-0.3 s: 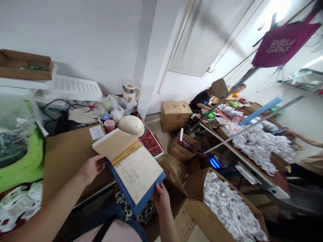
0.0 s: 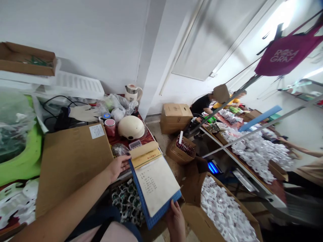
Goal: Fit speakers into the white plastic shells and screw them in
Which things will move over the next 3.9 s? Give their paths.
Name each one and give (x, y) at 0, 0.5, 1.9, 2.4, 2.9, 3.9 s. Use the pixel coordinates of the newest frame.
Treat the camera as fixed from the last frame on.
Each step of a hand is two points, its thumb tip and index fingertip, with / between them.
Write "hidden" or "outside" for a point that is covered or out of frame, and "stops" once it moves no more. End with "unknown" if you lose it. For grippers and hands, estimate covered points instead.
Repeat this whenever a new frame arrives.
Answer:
notepad on blue mat: (154, 182) (158, 186) (161, 191) (138, 163) (132, 159) (132, 158)
left hand: (130, 156)/(132, 157) (138, 158)/(140, 160) (136, 163)/(139, 168) (125, 159)/(132, 158) (118, 197)/(120, 203) (78, 181)/(76, 168)
right hand: (172, 200)/(171, 196) (175, 203)/(174, 201) (180, 208)/(179, 204) (152, 173)/(152, 173) (143, 170)/(141, 170) (115, 198)/(114, 196)

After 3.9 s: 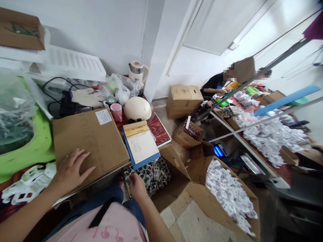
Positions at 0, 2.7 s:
right hand: (128, 179)/(128, 178) (110, 170)/(118, 159)

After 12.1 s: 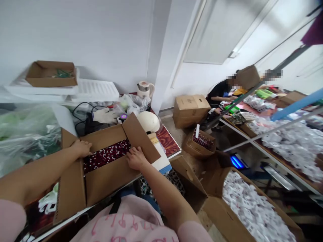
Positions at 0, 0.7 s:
cardboard box with white label: (106, 161) (105, 168)
right hand: (127, 159)/(128, 156) (128, 180)/(136, 176)

